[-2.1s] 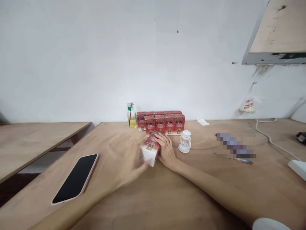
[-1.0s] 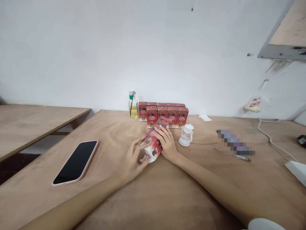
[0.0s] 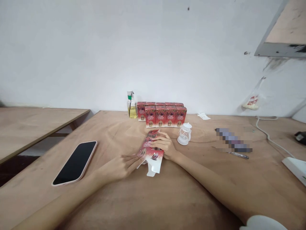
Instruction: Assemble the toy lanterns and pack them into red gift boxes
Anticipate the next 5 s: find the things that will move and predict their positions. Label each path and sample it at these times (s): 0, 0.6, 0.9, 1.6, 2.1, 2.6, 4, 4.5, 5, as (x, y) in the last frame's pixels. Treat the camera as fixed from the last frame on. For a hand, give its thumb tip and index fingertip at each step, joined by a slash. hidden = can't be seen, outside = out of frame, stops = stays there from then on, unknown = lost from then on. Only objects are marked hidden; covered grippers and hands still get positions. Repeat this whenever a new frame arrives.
red gift box: (152, 150) (100, 112) (110, 115) (115, 117) stops
white toy lantern: (185, 134) (185, 134) (184, 134) (170, 141) (163, 139) (164, 143) (154, 144) (157, 145) (155, 142)
left hand: (132, 164)/(146, 160) (96, 113)/(98, 108) (124, 118)/(124, 115) (164, 149)/(164, 145) (161, 148)/(155, 140) (157, 141)/(156, 141) (157, 149)/(159, 137) (162, 149)/(165, 138) (164, 147)/(163, 135)
right hand: (153, 146)/(148, 146) (172, 145)/(166, 138) (178, 138)/(188, 128) (169, 146)/(179, 131) (175, 141)/(173, 145) (175, 136)/(177, 143) (173, 142)/(174, 142) (162, 147)/(161, 149) (173, 133)/(173, 136)

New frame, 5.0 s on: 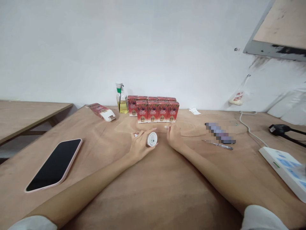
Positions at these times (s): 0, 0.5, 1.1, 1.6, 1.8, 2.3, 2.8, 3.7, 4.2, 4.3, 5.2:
small white pull tab: (166, 127) (174, 128) (172, 131) (170, 138) stops
left hand: (156, 143)/(155, 130) (156, 143)/(154, 130) (156, 143)/(155, 132) (156, 144)/(156, 133) (155, 143)/(156, 133) (155, 142)/(155, 133) (154, 142)/(156, 133) (155, 144)/(155, 136) (154, 143)/(155, 134) (153, 142)/(155, 134) (155, 144)/(154, 137)
right hand: (165, 128)/(166, 131) (175, 123)/(175, 128) (171, 128)/(173, 131) (168, 131)/(167, 133) (159, 137)/(158, 138) (156, 137)/(155, 139) (157, 138)/(155, 140) (155, 139)/(155, 143) (157, 139)/(154, 139) (157, 139)/(153, 139) (157, 141)/(155, 142)

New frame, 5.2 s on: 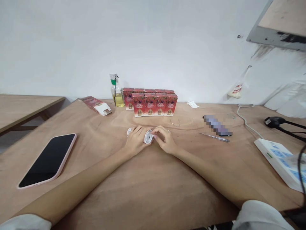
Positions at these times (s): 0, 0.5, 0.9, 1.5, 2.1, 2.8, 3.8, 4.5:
small white battery cover: hidden hidden hidden (152, 137) (171, 123) (166, 123) stops
right hand: (154, 135)/(152, 136) (154, 135)/(152, 136) (151, 139)/(152, 136) (150, 138)/(155, 136) (170, 123)/(169, 122) (159, 132)/(158, 129) (148, 140)/(151, 140) (148, 137)/(151, 134)

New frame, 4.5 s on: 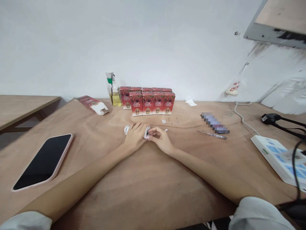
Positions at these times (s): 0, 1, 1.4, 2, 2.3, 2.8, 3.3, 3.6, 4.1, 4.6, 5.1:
white toy lantern: (141, 132) (150, 121) (151, 120) (151, 116) (155, 116) stops
red gift box: (136, 103) (136, 103) (136, 103) (136, 103) (136, 103) (136, 105) (133, 105) (127, 106) (124, 122) (144, 142) (148, 143)
left hand: (151, 134)/(148, 129) (160, 124)/(161, 124) (159, 124)/(160, 123) (156, 125)/(161, 124) (163, 126)/(170, 122) (146, 85)/(142, 73) (132, 107)/(130, 99) (123, 108)/(116, 102) (122, 130)/(121, 115) (138, 155)/(134, 127) (137, 157)/(140, 136)
right hand: (146, 136)/(149, 133) (172, 136)/(166, 126) (170, 135)/(170, 126) (144, 161)/(138, 143) (146, 149)/(146, 134) (152, 143)/(156, 129) unknown

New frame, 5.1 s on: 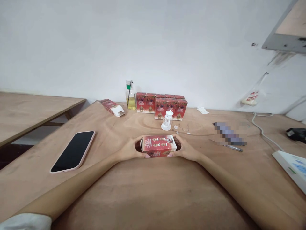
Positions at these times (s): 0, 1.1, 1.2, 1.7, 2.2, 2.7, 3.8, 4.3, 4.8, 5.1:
red gift box: (159, 146) (163, 140) (163, 140) (163, 140) (174, 143) (169, 149) (169, 135) (167, 133) (159, 141) (150, 145)
black and gold toy lantern: hidden hidden hidden hidden (172, 136) (167, 145) (141, 102) (147, 122) (149, 122) (151, 122)
left hand: (150, 157)/(153, 138) (145, 145)/(145, 142) (146, 146)/(148, 143) (145, 150)/(149, 148) (168, 133)/(171, 135) (163, 144)/(166, 147) (140, 89)/(140, 87) (151, 114)/(150, 112) (150, 111)/(152, 107) (151, 118)/(155, 108)
right hand: (169, 157)/(167, 139) (171, 150)/(172, 134) (171, 150)/(171, 134) (172, 149)/(173, 134) (174, 158)/(169, 142) (171, 162)/(169, 145) (173, 156)/(167, 141) (175, 150)/(167, 138) (168, 153)/(167, 134) (162, 158)/(170, 139)

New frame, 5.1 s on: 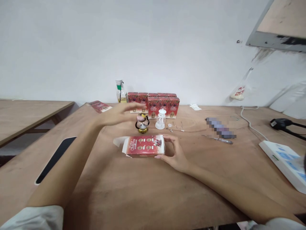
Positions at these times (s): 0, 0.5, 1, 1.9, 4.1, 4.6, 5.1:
red gift box: (145, 146) (139, 149) (138, 151) (137, 144) hidden (99, 117) hidden
left hand: (142, 119)/(146, 108) (142, 163)/(149, 148) (141, 163)/(147, 151) (137, 156)/(149, 143) unknown
right hand: (156, 158)/(163, 138) (154, 164)/(156, 154) (155, 164)/(155, 156) (157, 165)/(153, 159) (160, 158)/(153, 148) stops

